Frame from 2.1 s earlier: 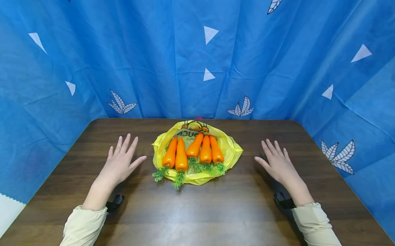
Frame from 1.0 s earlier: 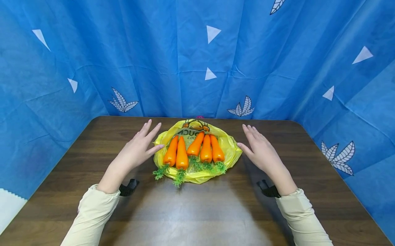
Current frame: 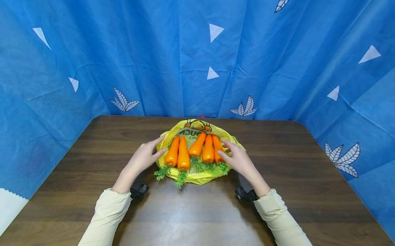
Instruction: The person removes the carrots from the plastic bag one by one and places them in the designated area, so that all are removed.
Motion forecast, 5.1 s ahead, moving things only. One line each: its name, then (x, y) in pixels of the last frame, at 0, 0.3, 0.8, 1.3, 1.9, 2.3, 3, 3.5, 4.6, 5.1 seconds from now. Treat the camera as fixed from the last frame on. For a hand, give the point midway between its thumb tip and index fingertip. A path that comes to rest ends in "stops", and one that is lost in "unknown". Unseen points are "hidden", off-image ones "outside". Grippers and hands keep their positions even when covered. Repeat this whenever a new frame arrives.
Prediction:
orange carrot with green top: (218, 150) (218, 150) (218, 149) (215, 146) (211, 155) (202, 177) (201, 193) (200, 185) stops
right hand: (219, 147) (217, 151) (216, 149) (222, 145) (214, 157) (205, 179) (210, 194) (211, 187) (211, 189) (216, 179)

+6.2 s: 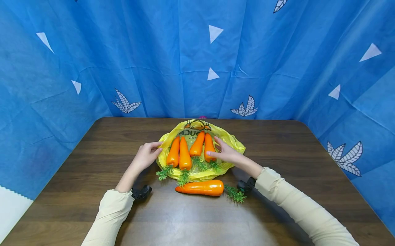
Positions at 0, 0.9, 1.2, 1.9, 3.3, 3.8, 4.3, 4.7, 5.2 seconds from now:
orange carrot with green top: (210, 148) (213, 147) (214, 145) (215, 144) (211, 155) (201, 180) (198, 202) (199, 210) (201, 202)
right hand: (210, 145) (213, 147) (215, 147) (218, 146) (218, 158) (211, 184) (209, 205) (209, 212) (212, 208)

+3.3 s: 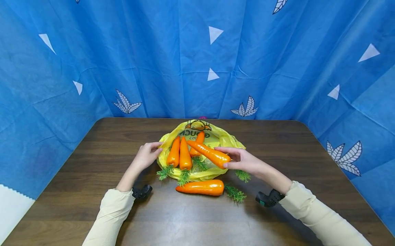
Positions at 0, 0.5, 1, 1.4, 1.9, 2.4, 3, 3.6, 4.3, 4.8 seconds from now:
orange carrot with green top: (211, 154) (202, 179) (199, 201) (199, 209) (202, 202) (202, 199) (202, 197) (204, 197) stops
right hand: (219, 158) (212, 183) (209, 204) (210, 211) (213, 207) (214, 203) (218, 199) (221, 198) (221, 198) (222, 194)

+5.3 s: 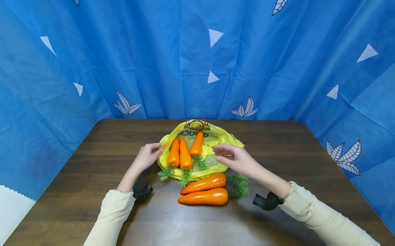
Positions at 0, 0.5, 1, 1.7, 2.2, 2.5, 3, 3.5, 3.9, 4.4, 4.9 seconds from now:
orange carrot with green top: (197, 145) (197, 145) (197, 145) (195, 145) (199, 143) (201, 144) (202, 142) (204, 139) (205, 138) (206, 148) (205, 172)
right hand: (214, 155) (204, 133) (198, 138) (194, 144) (199, 143) (201, 143) (202, 141) (204, 139) (207, 138) (209, 151) (211, 176)

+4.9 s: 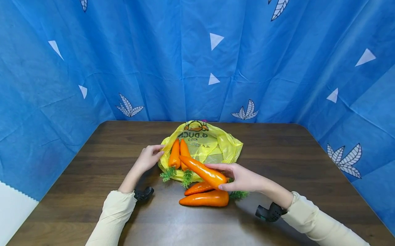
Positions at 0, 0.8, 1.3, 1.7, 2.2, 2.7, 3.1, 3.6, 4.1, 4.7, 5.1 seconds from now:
orange carrot with green top: (206, 173) (203, 207) (203, 215) stops
left hand: (163, 149) (163, 150) (163, 150) (164, 150) (163, 150) (164, 149) (165, 148) (168, 140) (175, 153) (172, 161) (176, 162)
right hand: (211, 177) (214, 213) (215, 220) (214, 222) (218, 218) (217, 223) (219, 214) (244, 157) (238, 150) (237, 151) (237, 153)

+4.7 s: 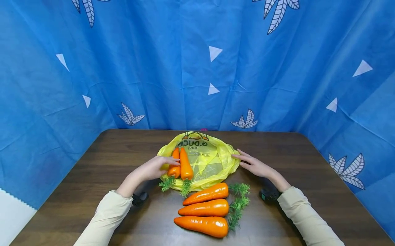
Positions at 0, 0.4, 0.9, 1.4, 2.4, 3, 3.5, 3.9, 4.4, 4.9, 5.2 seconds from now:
orange carrot with green top: (175, 165) (176, 163) (176, 163) (176, 163) (168, 158) (164, 183) (164, 193) stops
left hand: (171, 170) (175, 171) (177, 171) (178, 172) (169, 160) (172, 184) (176, 197) (176, 198) (177, 199) (176, 200) (174, 198)

